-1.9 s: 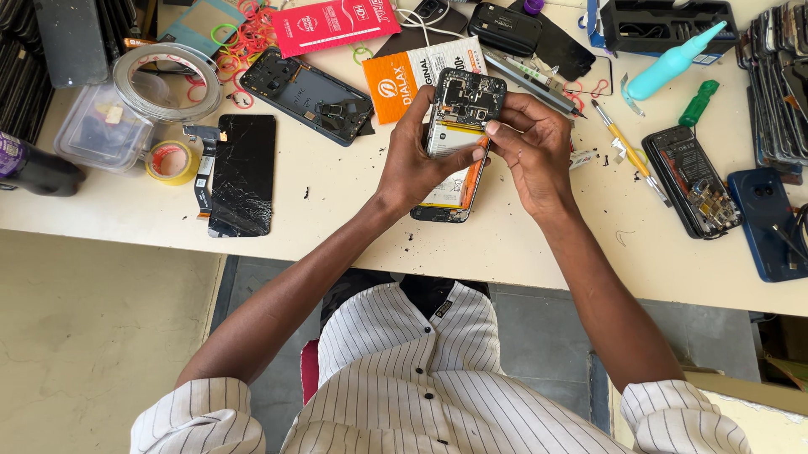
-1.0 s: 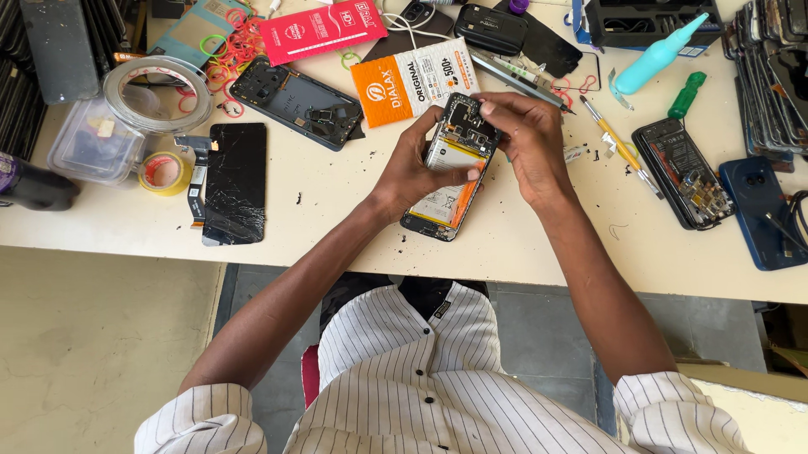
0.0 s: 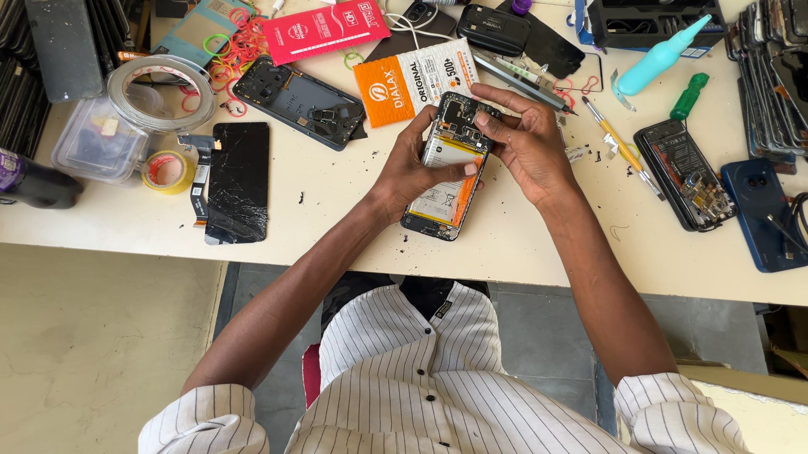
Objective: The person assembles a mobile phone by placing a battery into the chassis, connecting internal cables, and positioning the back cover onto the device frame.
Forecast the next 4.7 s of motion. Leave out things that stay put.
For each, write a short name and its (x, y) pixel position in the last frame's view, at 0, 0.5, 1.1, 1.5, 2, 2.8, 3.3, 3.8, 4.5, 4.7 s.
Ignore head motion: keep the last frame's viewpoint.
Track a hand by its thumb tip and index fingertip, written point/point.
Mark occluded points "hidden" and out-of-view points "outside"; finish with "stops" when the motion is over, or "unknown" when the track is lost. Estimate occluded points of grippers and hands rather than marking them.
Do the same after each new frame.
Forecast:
opened phone chassis with battery: (452, 165) (447, 166) (440, 162) (430, 166) (367, 164) (262, 179) (267, 178) (302, 162) (408, 135) (413, 133)
black plastic phone back frame: (299, 102) (299, 102) (299, 102) (299, 102) (299, 102) (300, 110) (310, 82) (372, 59) (457, 114) (464, 118)
left hand: (477, 175)/(464, 120) (472, 174)/(458, 120) (460, 165)/(458, 119) (452, 157)/(454, 131) (380, 145)/(387, 128) (264, 155)/(251, 143) (269, 155)/(251, 140) (305, 128)/(297, 119) (421, 102)/(415, 93) (427, 107)/(421, 98)
right hand: (479, 120)/(473, 90) (489, 120)/(477, 113) (511, 94)/(487, 100) (551, 78)/(525, 96) (413, 148)/(408, 123) (320, 145)/(330, 99) (344, 94)/(350, 96) (446, 77)/(397, 103) (471, 180)/(480, 104) (472, 173)/(457, 106)

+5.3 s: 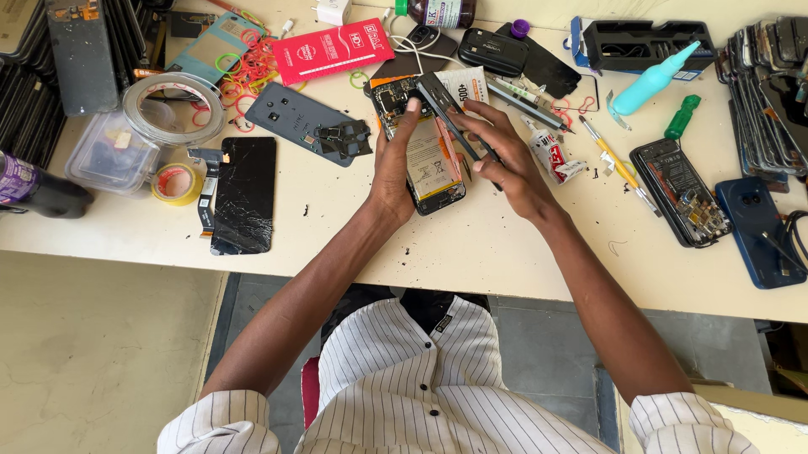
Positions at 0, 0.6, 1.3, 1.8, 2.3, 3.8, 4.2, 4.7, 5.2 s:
opened phone chassis with battery: (419, 144) (440, 148) (443, 147) (447, 145) (449, 146) stops
left hand: (412, 111)/(427, 110) (400, 113)/(448, 110) (408, 110)/(449, 110) (413, 108)/(456, 116) (416, 110)/(457, 120) (421, 114)/(458, 125) (423, 114)/(456, 120) (424, 114)/(454, 124) (430, 118)/(457, 127)
right hand: (481, 176)/(456, 114) (484, 168)/(452, 117) (469, 155)/(457, 112) (477, 146)/(462, 111) (476, 146)/(457, 115) (478, 150)/(458, 123) (467, 155)/(459, 126) (463, 160)/(454, 124) (457, 162)/(454, 123)

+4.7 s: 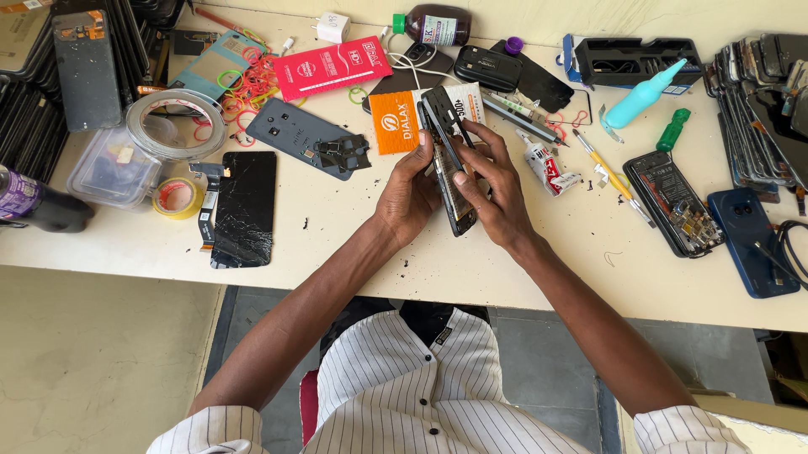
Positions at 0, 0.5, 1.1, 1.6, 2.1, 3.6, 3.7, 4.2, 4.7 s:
black plastic phone back frame: (457, 153) (456, 148) (465, 145) (467, 147) (457, 153) (449, 161) (448, 160) (450, 160) (439, 155)
left hand: (419, 134)/(449, 142) (425, 137)/(451, 145) (417, 135)/(449, 143) (420, 136)/(448, 142) (419, 136)/(445, 141) (420, 134)/(446, 136) (421, 134)/(446, 138) (423, 136)/(448, 138) (382, 125)/(433, 129)
right hand: (458, 178)/(449, 143) (452, 181)/(448, 142) (470, 165)/(474, 129) (475, 163)/(475, 127) (462, 173)/(456, 127) (447, 189)/(443, 138) (444, 190)/(441, 138) (442, 193)/(440, 138) (485, 204)/(464, 137)

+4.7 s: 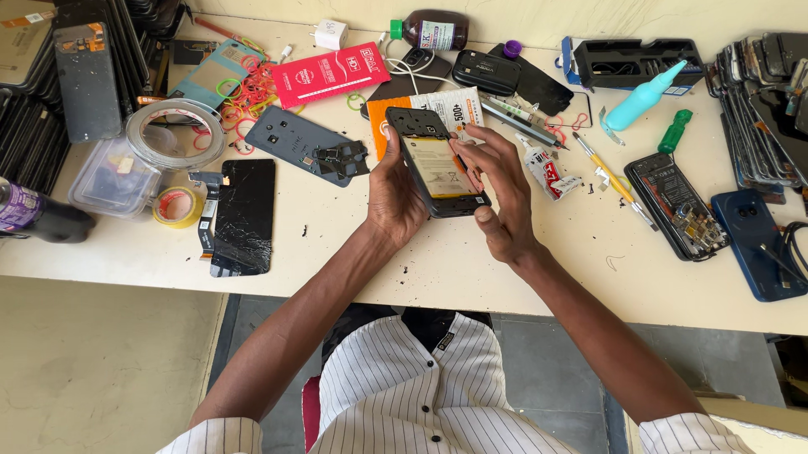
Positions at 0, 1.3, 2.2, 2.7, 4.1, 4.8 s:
opened phone chassis with battery: (437, 164) (427, 167) (426, 166) (423, 159) (441, 155) (459, 165)
black plastic phone back frame: (438, 161) (428, 164) (427, 163) (424, 157) (441, 151) (459, 162)
left hand: (381, 133)/(431, 136) (366, 136)/(427, 131) (365, 139)/(417, 138) (370, 139)/(389, 127) (421, 153)/(417, 125) (448, 171)/(446, 152)
right hand: (483, 211)/(462, 144) (455, 211)/(474, 198) (465, 200)/(480, 199) (448, 206)/(473, 183) (462, 180)/(482, 172) (473, 174)/(496, 151)

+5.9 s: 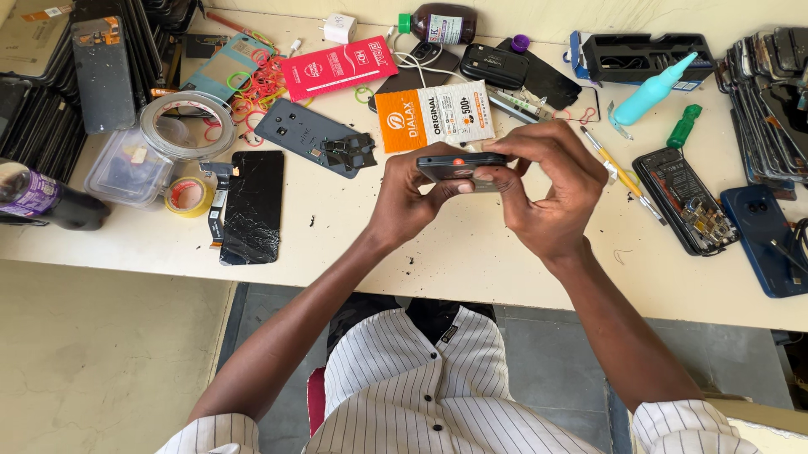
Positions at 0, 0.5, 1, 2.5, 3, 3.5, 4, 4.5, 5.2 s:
opened phone chassis with battery: (463, 169) (446, 160) (444, 162) (430, 147) (465, 162) (465, 172) (446, 157) (443, 160) (438, 151)
black plastic phone back frame: (463, 165) (447, 158) (446, 159) (430, 144) (465, 162) (465, 168) (448, 154) (445, 157) (439, 149)
left hand: (474, 186)/(473, 164) (440, 173)/(438, 160) (437, 169)/(427, 150) (420, 151)/(413, 123) (440, 173)/(427, 118) (460, 189)/(462, 172) (443, 166)/(436, 144) (447, 168)/(439, 142) (432, 154)/(430, 129)
right hand: (477, 162)/(494, 144) (451, 174)/(471, 146) (445, 174)/(466, 147) (455, 187)/(490, 158) (483, 175)/(499, 162) (475, 178)/(485, 158) (455, 166)/(478, 134) (452, 156)/(468, 147) (443, 161)/(463, 139)

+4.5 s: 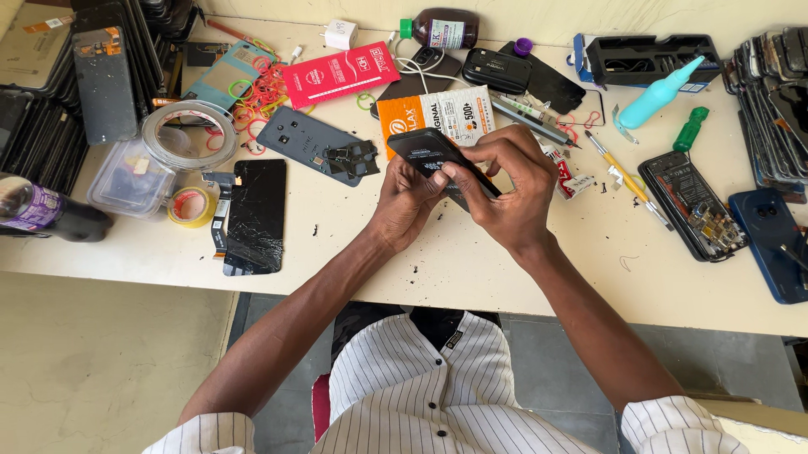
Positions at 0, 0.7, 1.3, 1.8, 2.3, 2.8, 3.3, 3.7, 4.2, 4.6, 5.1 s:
opened phone chassis with battery: (443, 168) (438, 160) (439, 162) (440, 162) (440, 165) (437, 158) (437, 157) (434, 153) (436, 151) (434, 170) (424, 182)
black plastic phone back frame: (444, 165) (439, 157) (440, 159) (441, 160) (441, 163) (438, 156) (438, 155) (435, 150) (437, 149) (434, 170) (424, 182)
left hand: (447, 176)/(439, 150) (432, 162)/(430, 137) (435, 163)/(428, 141) (433, 163)/(428, 142) (435, 165)/(432, 146) (429, 157)/(424, 135) (429, 156)/(424, 137) (424, 156)/(415, 133) (424, 152)/(418, 129) (413, 148)/(441, 138) (415, 144)/(439, 149)
right hand: (451, 165)/(467, 155) (442, 169)/(462, 148) (448, 169)/(468, 163) (458, 180)/(475, 166) (459, 182)/(476, 177) (462, 178)/(480, 165) (463, 178)/(480, 170) (457, 186)/(487, 158) (465, 185)/(492, 179) (438, 243)/(462, 200) (440, 167)/(445, 164)

